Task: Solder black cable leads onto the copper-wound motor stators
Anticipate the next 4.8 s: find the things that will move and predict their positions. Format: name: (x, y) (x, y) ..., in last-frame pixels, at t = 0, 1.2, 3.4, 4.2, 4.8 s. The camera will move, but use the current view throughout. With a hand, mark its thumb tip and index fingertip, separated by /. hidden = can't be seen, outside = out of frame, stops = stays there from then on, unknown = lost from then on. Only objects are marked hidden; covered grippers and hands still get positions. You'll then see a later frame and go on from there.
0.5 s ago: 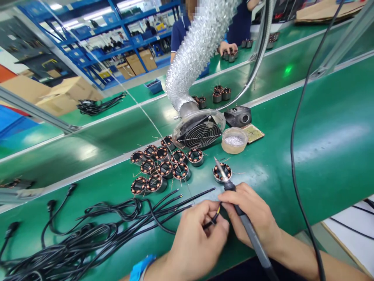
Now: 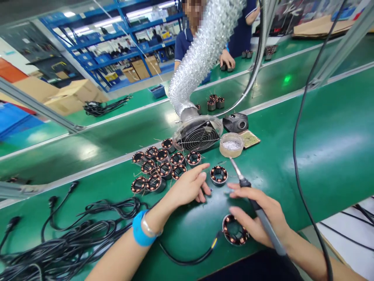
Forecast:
soldering iron: (257, 208) (246, 199) (247, 198) (252, 194) (233, 200)
copper-wound stator: (219, 175) (228, 190) (226, 194) (227, 191) (219, 193)
black power cable: (172, 203) (172, 203) (159, 220) (205, 202) (162, 214)
thin silver solder wire: hidden (149, 117) (143, 153) (137, 83) (119, 97)
left hand: (205, 175)/(209, 167) (229, 195)/(213, 201) (151, 220)/(160, 215) (209, 184)/(210, 192) (205, 191)/(208, 199)
right hand: (234, 206)/(234, 193) (231, 199)/(227, 183) (227, 201)/(226, 185) (225, 191)/(224, 182) (212, 192)/(211, 180)

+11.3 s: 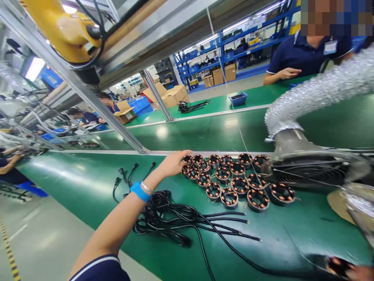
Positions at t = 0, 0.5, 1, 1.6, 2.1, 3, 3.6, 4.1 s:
copper-wound stator: hidden outside outside (357, 280) (368, 278) stops
black power cable: (228, 246) (215, 228) (209, 223) stops
thin silver solder wire: (237, 117) (237, 117) (248, 125) (239, 126) (242, 126) (248, 127) stops
left hand: (185, 164)/(193, 155) (334, 280)/(330, 270) (336, 260)/(310, 255) (312, 244)/(294, 243) (306, 239)/(297, 243) (311, 239)/(301, 246) (315, 241)/(303, 247) (312, 240)/(302, 246)

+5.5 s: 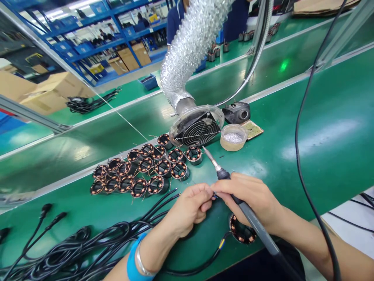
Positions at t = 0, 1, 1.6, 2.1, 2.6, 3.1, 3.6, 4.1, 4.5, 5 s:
soldering iron: (243, 207) (264, 202) (295, 197) (295, 224) (306, 225) (263, 210) (250, 215) (259, 211) (257, 201) (298, 222)
black power cable: (161, 216) (164, 229) (166, 231) (166, 230) (166, 230) (164, 229) (162, 231) (163, 232) (166, 231) (167, 232)
left hand: (216, 189)/(209, 198) (214, 187)/(211, 199) (215, 189)/(211, 201) (215, 190)/(213, 201) (213, 189)/(212, 200) (212, 188)/(212, 206) (216, 192)/(214, 207) (224, 193)/(216, 206) (221, 189)/(215, 204) (220, 191)/(215, 205)
right hand: (222, 194)/(210, 189) (241, 190)/(231, 177) (263, 192)/(253, 189) (262, 213)/(250, 207) (270, 211)/(258, 203) (235, 192)/(224, 187) (230, 199)/(218, 198) (232, 200)/(226, 189) (230, 190)/(226, 180) (262, 205)/(248, 187)

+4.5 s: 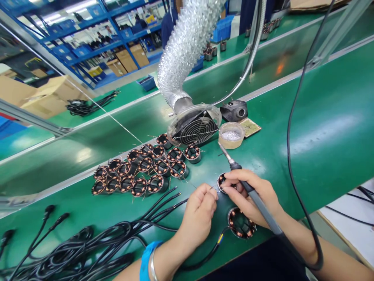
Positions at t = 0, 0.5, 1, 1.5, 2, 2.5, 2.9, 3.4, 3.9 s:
soldering iron: (254, 197) (291, 214) (303, 217) (300, 237) (314, 232) (282, 177) (250, 200) (250, 197) (247, 198)
left hand: (219, 186)/(214, 201) (218, 188)/(213, 202) (217, 189)/(214, 203) (218, 190)/(215, 204) (217, 190)/(214, 205) (218, 191)/(214, 206) (218, 192)/(216, 204) (224, 190)/(222, 199) (217, 186)/(217, 191)
right hand: (227, 187)/(224, 177) (257, 200)/(244, 182) (267, 207)/(255, 200) (266, 221)/(247, 213) (275, 216)/(261, 207) (254, 161)/(250, 149) (231, 193)/(226, 189) (229, 188)/(223, 186) (227, 187)/(220, 183)

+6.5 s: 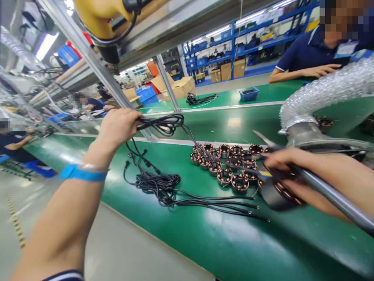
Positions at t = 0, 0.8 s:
black cable with yellow sleeve: (158, 123) (202, 126)
black power cable: (164, 127) (205, 130)
left hand: (138, 118)/(142, 118) (194, 136)/(191, 134)

